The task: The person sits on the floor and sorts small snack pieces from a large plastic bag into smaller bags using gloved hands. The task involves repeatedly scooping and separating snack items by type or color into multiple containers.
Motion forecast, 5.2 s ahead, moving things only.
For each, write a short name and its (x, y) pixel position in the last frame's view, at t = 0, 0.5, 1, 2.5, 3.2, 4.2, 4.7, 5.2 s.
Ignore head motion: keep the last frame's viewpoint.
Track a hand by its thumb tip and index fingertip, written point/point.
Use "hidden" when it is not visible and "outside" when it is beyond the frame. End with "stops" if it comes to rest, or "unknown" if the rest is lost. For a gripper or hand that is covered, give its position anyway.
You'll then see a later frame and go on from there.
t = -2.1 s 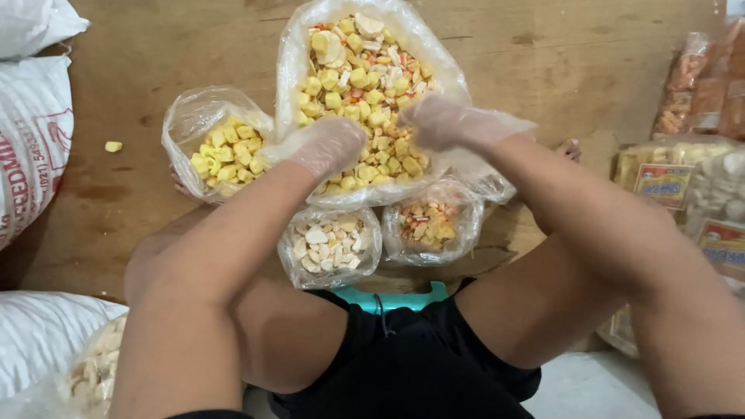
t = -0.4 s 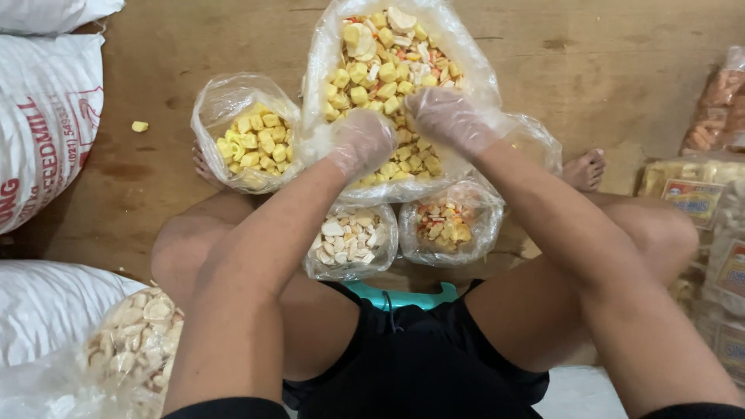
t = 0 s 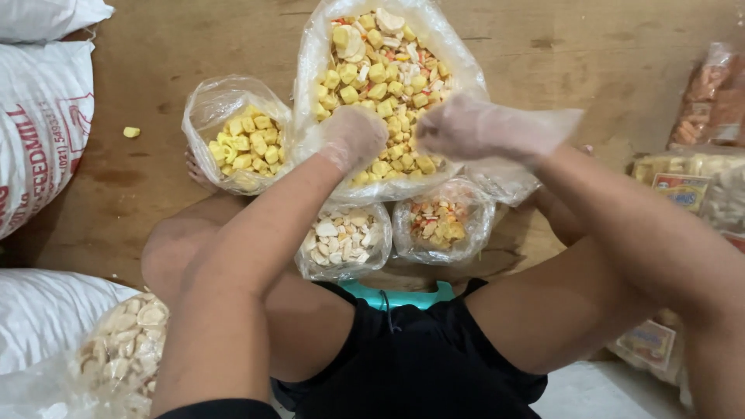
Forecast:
left hand: (361, 138)/(361, 145) (394, 137)/(390, 144) (426, 126)/(433, 132) (296, 103)/(297, 109) (257, 126)/(266, 138) (394, 102)/(376, 72) (368, 92)/(370, 95) (241, 109)/(244, 124)
right hand: (423, 159)/(418, 155) (458, 198)/(443, 182) (450, 147)/(442, 131) (429, 155)/(411, 146) (377, 183)/(377, 174) (407, 70)/(392, 63) (393, 64)/(387, 62) (404, 70)/(404, 66)

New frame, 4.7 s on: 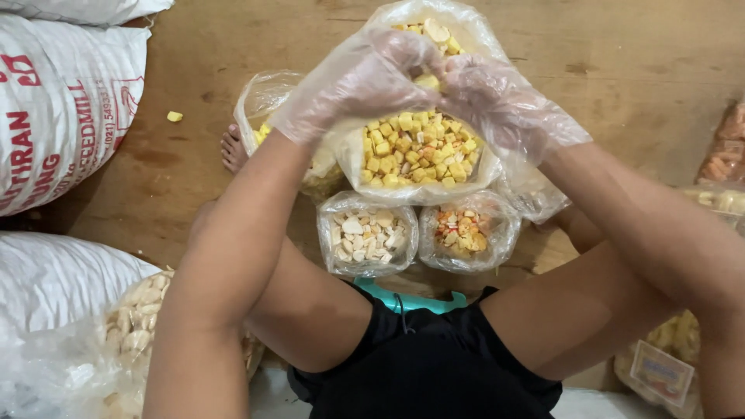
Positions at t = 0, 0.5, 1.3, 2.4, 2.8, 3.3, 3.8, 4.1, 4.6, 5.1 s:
handful of yellow and orange snack pieces: hidden hidden hidden hidden (452, 99) (478, 79) (489, 81) (494, 86) (526, 72) (480, 108)
left hand: (416, 105)/(417, 108) (292, 109)/(291, 123) (393, 113)/(376, 134) (369, 122)/(369, 137) (457, 114)/(468, 102) (482, 83)/(485, 62) (501, 80)/(490, 72) (511, 70)/(487, 68) (503, 175)/(489, 189) (452, 128)/(459, 96)
right hand: (437, 81)/(432, 78) (448, 87)/(448, 83) (419, 125)/(424, 129) (426, 152)/(429, 150) (463, 105)/(464, 97) (483, 84)/(489, 71) (496, 74)/(500, 60) (498, 84)/(505, 69) (529, 62)/(542, 58) (488, 114)/(493, 88)

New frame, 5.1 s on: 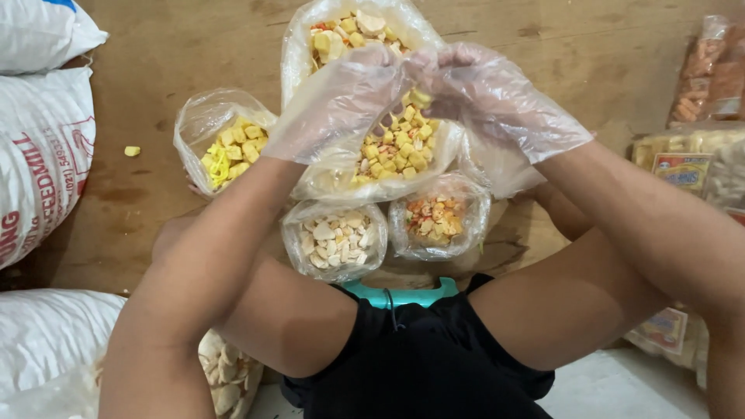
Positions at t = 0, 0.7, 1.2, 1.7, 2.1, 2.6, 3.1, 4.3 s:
handful of yellow and orange snack pieces: (419, 93) (389, 85) hidden hidden hidden hidden hidden hidden
left hand: (394, 120)/(397, 84) (369, 100)/(377, 99) (270, 159)/(250, 111) (290, 191)/(290, 128) (327, 181)/(317, 172) (346, 154)/(343, 160) (341, 156)/(345, 167) (350, 135)/(346, 143)
right hand: (428, 99)/(428, 71) (400, 72)/(411, 62) (432, 187)/(425, 194) (456, 156)/(439, 149) (398, 143)/(394, 135) (398, 149)/(401, 140) (411, 153)/(419, 143) (422, 143)/(417, 133)

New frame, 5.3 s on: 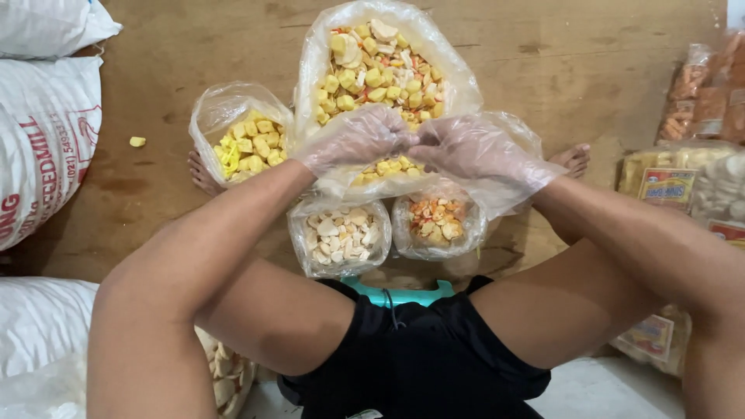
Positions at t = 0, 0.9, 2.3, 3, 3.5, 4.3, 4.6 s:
left hand: (405, 149)/(399, 161) (347, 150)/(343, 157) (364, 144)/(359, 152) (394, 145)/(381, 141) (358, 108)/(351, 118) (347, 126)/(347, 132) (350, 123)/(346, 135)
right hand: (414, 158)/(423, 159) (446, 168)/(446, 167) (446, 163)/(438, 162) (392, 145)/(398, 125) (437, 189)/(420, 188) (427, 171)/(420, 166) (429, 164)/(425, 153)

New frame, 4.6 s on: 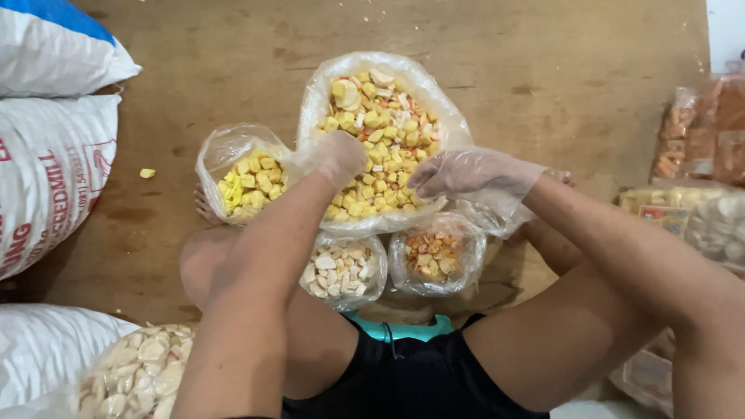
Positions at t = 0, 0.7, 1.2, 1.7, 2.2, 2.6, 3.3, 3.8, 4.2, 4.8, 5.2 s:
left hand: (348, 158)/(344, 168) (368, 165)/(365, 168) (409, 161)/(399, 172) (342, 137)/(334, 148) (359, 142)/(354, 149) (364, 138)/(365, 148) (376, 145)/(372, 149) (373, 140)/(378, 151) (389, 133)/(383, 134) (399, 148)/(392, 141) (385, 148)/(376, 148)
right hand: (419, 201)/(416, 190) (411, 182)/(401, 158) (401, 168)/(407, 156) (424, 222)/(418, 219) (412, 208)/(408, 203) (411, 213)/(405, 208) (402, 198)/(396, 193) (378, 178)/(383, 148) (390, 137)/(387, 130) (407, 146)/(402, 132) (449, 239)/(418, 233)

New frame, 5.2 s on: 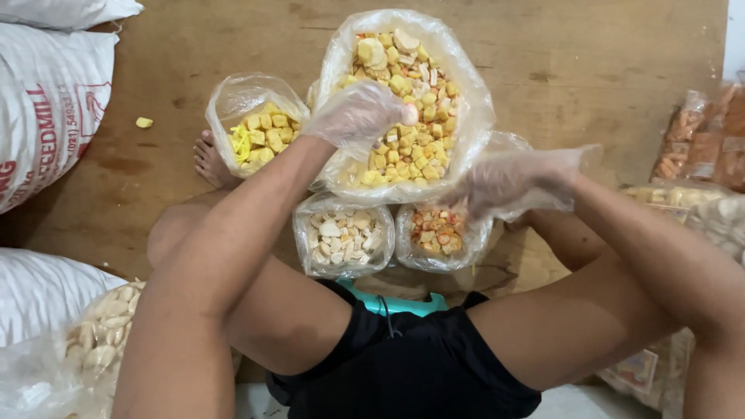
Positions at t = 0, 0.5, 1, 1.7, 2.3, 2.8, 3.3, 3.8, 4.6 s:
round pink and white snack piece: (409, 114) (442, 131) hidden hidden hidden hidden hidden hidden hidden
orange and white snack pieces: hidden hidden hidden hidden hidden (405, 112) (422, 110) (446, 101) (408, 122)
left hand: (406, 118)/(395, 118) (451, 137)/(431, 142) (372, 138)/(371, 143) (372, 170)/(366, 176) (358, 166)/(359, 170) (386, 142)/(378, 141) (421, 122)/(417, 120) (432, 143)/(417, 120) (412, 107)/(400, 99)
right hand: (467, 215)/(434, 207) (442, 136)/(435, 131) (449, 189)/(438, 180) (418, 81)/(418, 95) (396, 101)/(410, 103) (404, 135)/(410, 125) (418, 127)/(423, 115) (436, 112)/(431, 98) (410, 101)/(406, 114)

